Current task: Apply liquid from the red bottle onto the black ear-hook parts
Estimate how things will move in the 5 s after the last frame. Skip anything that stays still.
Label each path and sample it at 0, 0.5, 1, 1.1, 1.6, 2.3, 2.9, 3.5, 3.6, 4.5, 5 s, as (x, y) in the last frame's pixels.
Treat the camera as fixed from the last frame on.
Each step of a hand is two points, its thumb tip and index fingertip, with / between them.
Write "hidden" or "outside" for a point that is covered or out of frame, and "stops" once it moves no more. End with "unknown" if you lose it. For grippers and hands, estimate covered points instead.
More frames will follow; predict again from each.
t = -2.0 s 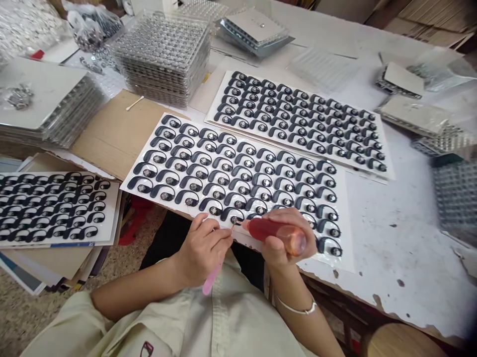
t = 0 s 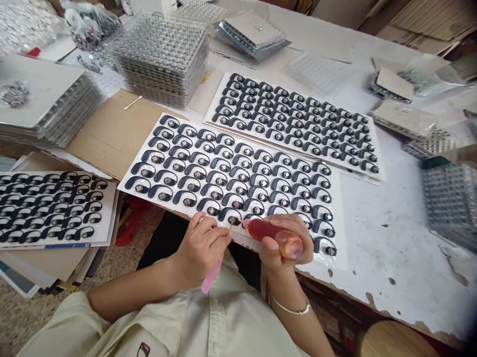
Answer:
red squeeze bottle: (274, 236) (289, 255) (275, 256) (274, 255) (274, 255) (275, 257) (275, 259) (275, 259) (275, 259) (268, 258) (264, 257)
pink pointed stick tool: (215, 263) (215, 262) (214, 262) (215, 261) (214, 260) (214, 258) (212, 254) (210, 251) (209, 251) (193, 233) (192, 232)
left hand: (226, 236)/(231, 241) (227, 236)/(231, 241) (226, 237)/(233, 242) (225, 236)/(233, 241) (226, 237)/(233, 241) (225, 237)/(230, 240) (225, 235)/(231, 239) (225, 233)/(229, 237) (225, 233)/(230, 238) (213, 219)/(214, 218) (212, 218)/(215, 218)
right hand: (259, 236)/(273, 223) (278, 258)/(299, 241) (256, 255)/(282, 243) (255, 254)/(280, 242) (257, 252)/(281, 243) (259, 254)/(278, 243) (259, 257)/(278, 244) (259, 258)/(278, 244) (259, 257)/(278, 244) (251, 258)/(268, 244) (247, 260)/(262, 244)

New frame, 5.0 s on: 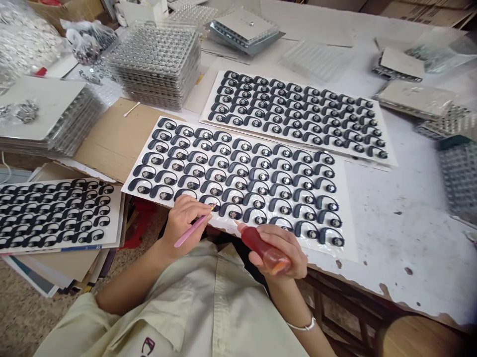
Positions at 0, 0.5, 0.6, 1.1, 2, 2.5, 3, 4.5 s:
red squeeze bottle: (265, 249) (350, 249) (342, 248) (313, 241) (308, 246) (306, 246) (320, 251) (313, 251)
pink pointed stick tool: (194, 228) (229, 259) (242, 261) stops
left hand: (213, 214)/(215, 213) (242, 236)/(249, 240) (251, 239)/(259, 243) (258, 238)/(261, 242) (257, 238)/(261, 242) stops
right hand: (248, 252)/(262, 236) (363, 254)/(347, 236) (350, 252)/(339, 234) (296, 238)/(310, 225) (289, 244)/(309, 230) (287, 244)/(303, 231) (298, 247)/(319, 234) (293, 246)/(317, 236)

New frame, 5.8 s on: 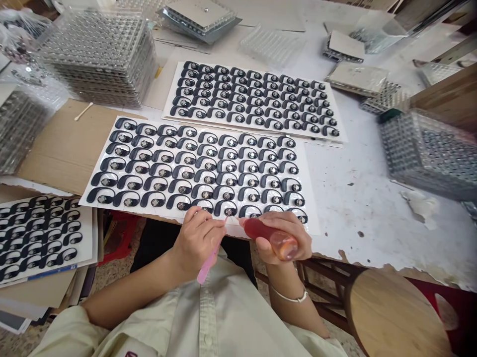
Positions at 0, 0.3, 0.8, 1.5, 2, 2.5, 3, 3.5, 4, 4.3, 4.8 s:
red squeeze bottle: (269, 236) (269, 237) (270, 236) (263, 237) (265, 236) (309, 195) (265, 201) (255, 199) stops
pink pointed stick tool: (212, 255) (210, 251) (206, 243) (201, 231) (201, 229) (212, 234) stops
left hand: (222, 228)/(228, 232) (221, 228)/(228, 231) (220, 224)/(225, 230) (221, 221)/(223, 223) (221, 220)/(224, 222) (223, 210)/(229, 214) stops
right hand: (255, 235)/(267, 221) (254, 236)/(265, 222) (254, 236)/(268, 221) (248, 236)/(258, 222) (253, 236)/(263, 223) (325, 188)/(306, 188) (253, 199)/(261, 188) (243, 200)/(253, 187) (242, 201)/(253, 187) (242, 200)/(255, 186) (243, 198)/(257, 185)

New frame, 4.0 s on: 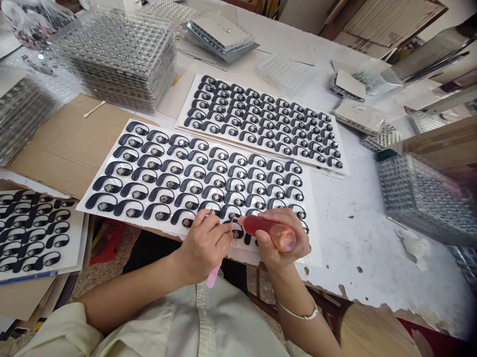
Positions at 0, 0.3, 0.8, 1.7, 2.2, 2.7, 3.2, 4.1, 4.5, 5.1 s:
pink pointed stick tool: (218, 260) (218, 260) (218, 259) (218, 259) (218, 259) (218, 258) (215, 255) (212, 245) (209, 237) (209, 223)
left hand: (230, 232)/(234, 235) (229, 232)/(233, 235) (228, 233)/(233, 236) (228, 232)/(235, 235) (228, 233)/(234, 236) (226, 232)/(234, 236) (227, 230)/(233, 234) (225, 227)/(230, 233) (226, 224)/(231, 229) (227, 221)/(229, 225)
right hand: (254, 228)/(268, 216) (254, 227)/(270, 215) (255, 225)/(273, 215) (261, 225)/(275, 217) (257, 230)/(276, 220) (259, 230)/(279, 221) (258, 232)/(275, 224) (259, 232)/(273, 224) (257, 232)/(272, 223) (252, 233)/(266, 224)

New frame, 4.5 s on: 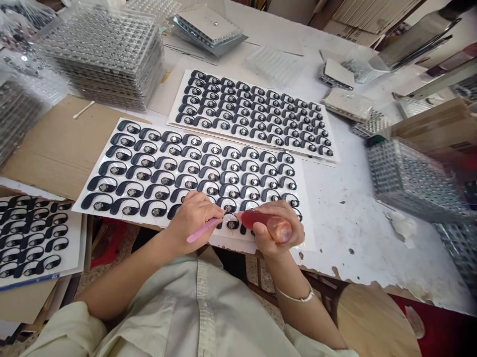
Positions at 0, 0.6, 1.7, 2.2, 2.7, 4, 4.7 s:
red squeeze bottle: (265, 224) (261, 225) (302, 190) (301, 192) (331, 209) (277, 193) (259, 196)
pink pointed stick tool: (205, 229) (205, 216) hidden hidden (121, 206) (212, 229) (213, 232)
right hand: (251, 220)/(264, 211) (246, 222)/(258, 212) (351, 179)/(309, 179) (342, 185)/(305, 176) (380, 194)/(330, 186) (262, 194)/(272, 179) (244, 197)/(253, 184)

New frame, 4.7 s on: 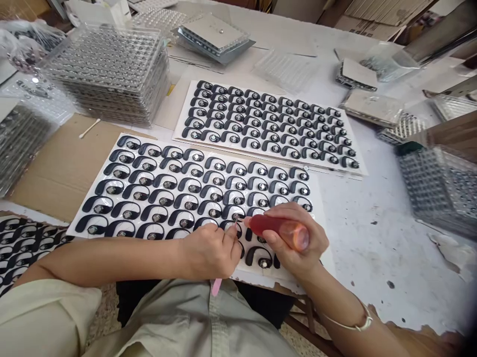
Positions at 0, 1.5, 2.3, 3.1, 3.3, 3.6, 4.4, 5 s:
red squeeze bottle: (278, 230) (275, 231) (277, 233) (280, 234) (279, 235) (280, 238) (282, 241) (282, 242)
pink pointed stick tool: (224, 264) (222, 264) (221, 263) (222, 262) (221, 263) (221, 263) (220, 260) (219, 249)
right hand: (260, 228)/(271, 214) (257, 229)/(268, 215) (258, 227)/(271, 217) (261, 230)/(273, 218) (259, 231)/(272, 219) (260, 233)/(274, 221) (262, 236)/(275, 225) (261, 236)/(273, 226)

